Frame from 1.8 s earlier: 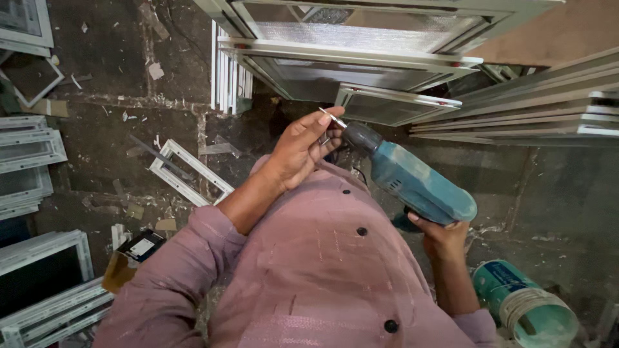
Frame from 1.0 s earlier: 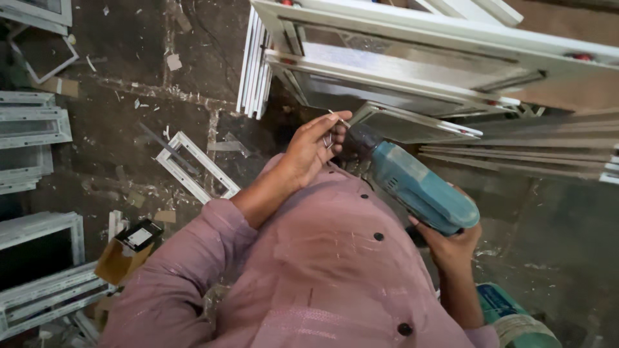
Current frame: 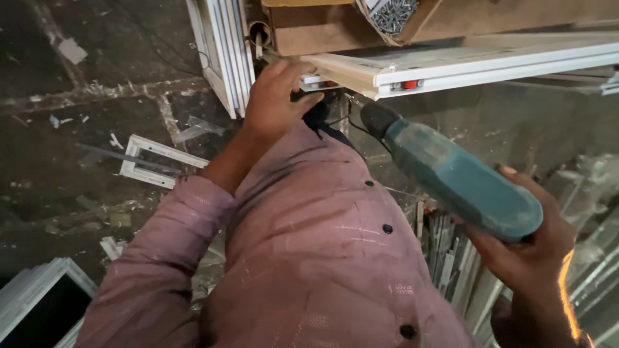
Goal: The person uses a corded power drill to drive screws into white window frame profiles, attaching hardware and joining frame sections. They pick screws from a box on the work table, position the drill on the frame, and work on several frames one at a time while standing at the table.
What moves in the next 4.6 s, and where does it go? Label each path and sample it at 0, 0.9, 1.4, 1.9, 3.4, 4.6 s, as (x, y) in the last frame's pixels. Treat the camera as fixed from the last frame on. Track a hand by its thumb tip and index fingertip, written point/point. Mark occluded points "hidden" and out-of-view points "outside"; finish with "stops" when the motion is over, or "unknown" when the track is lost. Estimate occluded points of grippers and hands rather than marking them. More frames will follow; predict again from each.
teal corded power drill: (453, 176) (436, 147) (432, 143) (428, 145) (425, 142) (422, 142)
right hand: (465, 223)/(508, 173) (440, 189)/(480, 135) (437, 183)/(477, 123) (438, 189)/(473, 125) (445, 190)/(471, 120) (450, 190)/(470, 121)

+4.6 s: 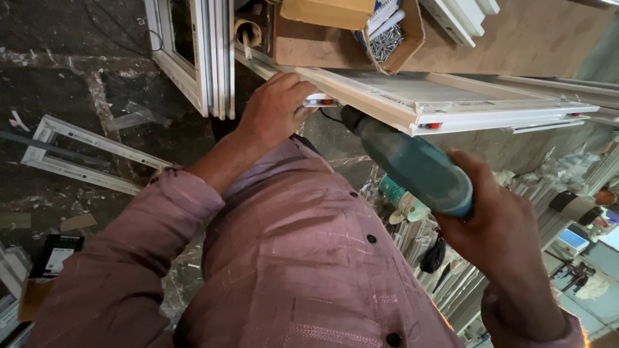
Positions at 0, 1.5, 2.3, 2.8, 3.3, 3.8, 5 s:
teal corded power drill: (414, 166) (407, 161) (400, 166) (423, 199) (416, 188) (414, 190) (398, 184)
silver screw: hidden hidden hidden hidden hidden (339, 161) (314, 130)
left hand: (310, 114)/(312, 91) (309, 111)/(309, 91) (306, 109)/(303, 91) (304, 111)/(298, 83) (310, 140)/(309, 123) (335, 156)/(336, 153) (315, 119)/(307, 116)
right hand: (435, 209)/(457, 154) (435, 197)/(444, 151) (427, 190)/(433, 149) (443, 224)/(463, 194) (424, 210)/(442, 187) (421, 209)/(436, 182) (405, 210)/(426, 180)

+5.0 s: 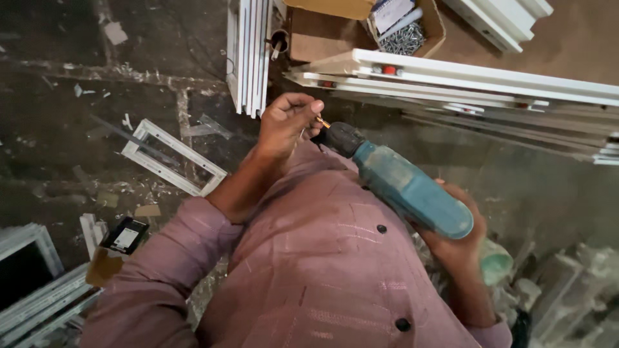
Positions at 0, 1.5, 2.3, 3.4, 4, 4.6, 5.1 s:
teal corded power drill: (406, 188) (399, 142) (392, 133) (389, 134) (386, 133) (382, 130) (363, 131)
left hand: (315, 105)/(311, 104) (321, 100)/(318, 76) (322, 99)/(321, 79) (323, 98)/(322, 78) (322, 96)/(321, 77) (322, 97)/(322, 80) (313, 96)/(313, 79)
right hand: (412, 219)/(440, 186) (402, 182)/(448, 128) (401, 184)/(441, 115) (402, 185)/(436, 121) (405, 180)/(431, 118) (395, 176)/(423, 116) (388, 178)/(410, 121)

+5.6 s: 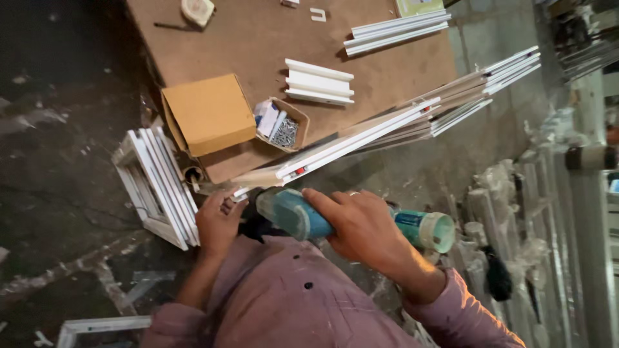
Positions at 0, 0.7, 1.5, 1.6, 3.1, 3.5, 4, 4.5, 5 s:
teal corded power drill: (293, 214) (295, 217) (299, 213) (299, 213) (358, 214) (359, 216) (356, 223) (355, 220) (362, 215)
left hand: (245, 202)/(236, 188) (240, 202)/(232, 186) (232, 198)/(223, 188) (231, 197)/(222, 187) (242, 230)/(232, 222) (260, 247)/(249, 225) (257, 237)/(253, 224) (237, 244)/(244, 244) (156, 227)/(172, 232)
right hand: (328, 226)/(309, 191) (332, 216)/(306, 196) (329, 223)/(307, 194) (331, 225)/(306, 193) (374, 229)/(373, 199) (376, 230)/(373, 202) (373, 237)/(370, 208) (373, 233)/(371, 207) (379, 228)/(380, 201)

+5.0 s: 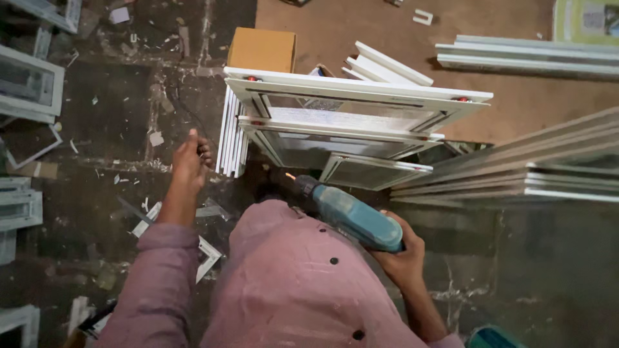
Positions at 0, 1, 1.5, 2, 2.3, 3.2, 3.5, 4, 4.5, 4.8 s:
teal corded power drill: (353, 217) (323, 253) (331, 246) (333, 244) (332, 240) (329, 238) (330, 237) (321, 242) stops
handful of silver screws: hidden hidden hidden hidden hidden (332, 106) (336, 102) (337, 104) (344, 95) (334, 78)
left hand: (193, 128)/(203, 140) (324, 121)/(329, 119) (320, 126)/(328, 122) (331, 115)/(339, 116) (340, 107)/(342, 114) (334, 97)/(345, 106) (336, 103)/(348, 104) (339, 105)/(345, 106) (344, 98)/(351, 97) (332, 74)/(347, 77)
right hand: (366, 243)/(383, 214) (310, 274)/(344, 273) (316, 268)/(351, 267) (316, 266)/(351, 265) (316, 259)/(352, 258) (319, 269)/(352, 256) (321, 267)/(352, 254) (310, 272)/(343, 261) (305, 269)/(339, 261) (310, 272)/(342, 259)

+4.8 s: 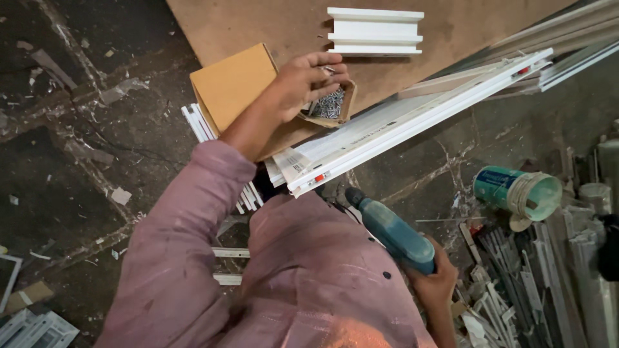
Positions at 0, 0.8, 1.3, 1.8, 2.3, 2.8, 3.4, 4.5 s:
teal corded power drill: (395, 233) (402, 188) (407, 200) (431, 207) (436, 211) (437, 210) (459, 206) (598, 105)
handful of silver screws: (327, 71) hidden hidden (320, 199) (327, 200) (336, 201) (386, 187) hidden
left hand: (325, 69)/(338, 61) (176, 157)/(175, 142) (275, 211)/(274, 207) (313, 195)/(317, 191) (322, 196)/(323, 199) (329, 190)/(330, 195) (387, 171)/(383, 179) (391, 105)/(411, 93)
right hand: (405, 261)/(424, 236) (424, 207)/(428, 177) (430, 214)/(430, 181) (456, 225)/(452, 190) (456, 230)/(453, 195) (460, 228)/(453, 187) (471, 233)/(486, 200) (609, 138)/outside

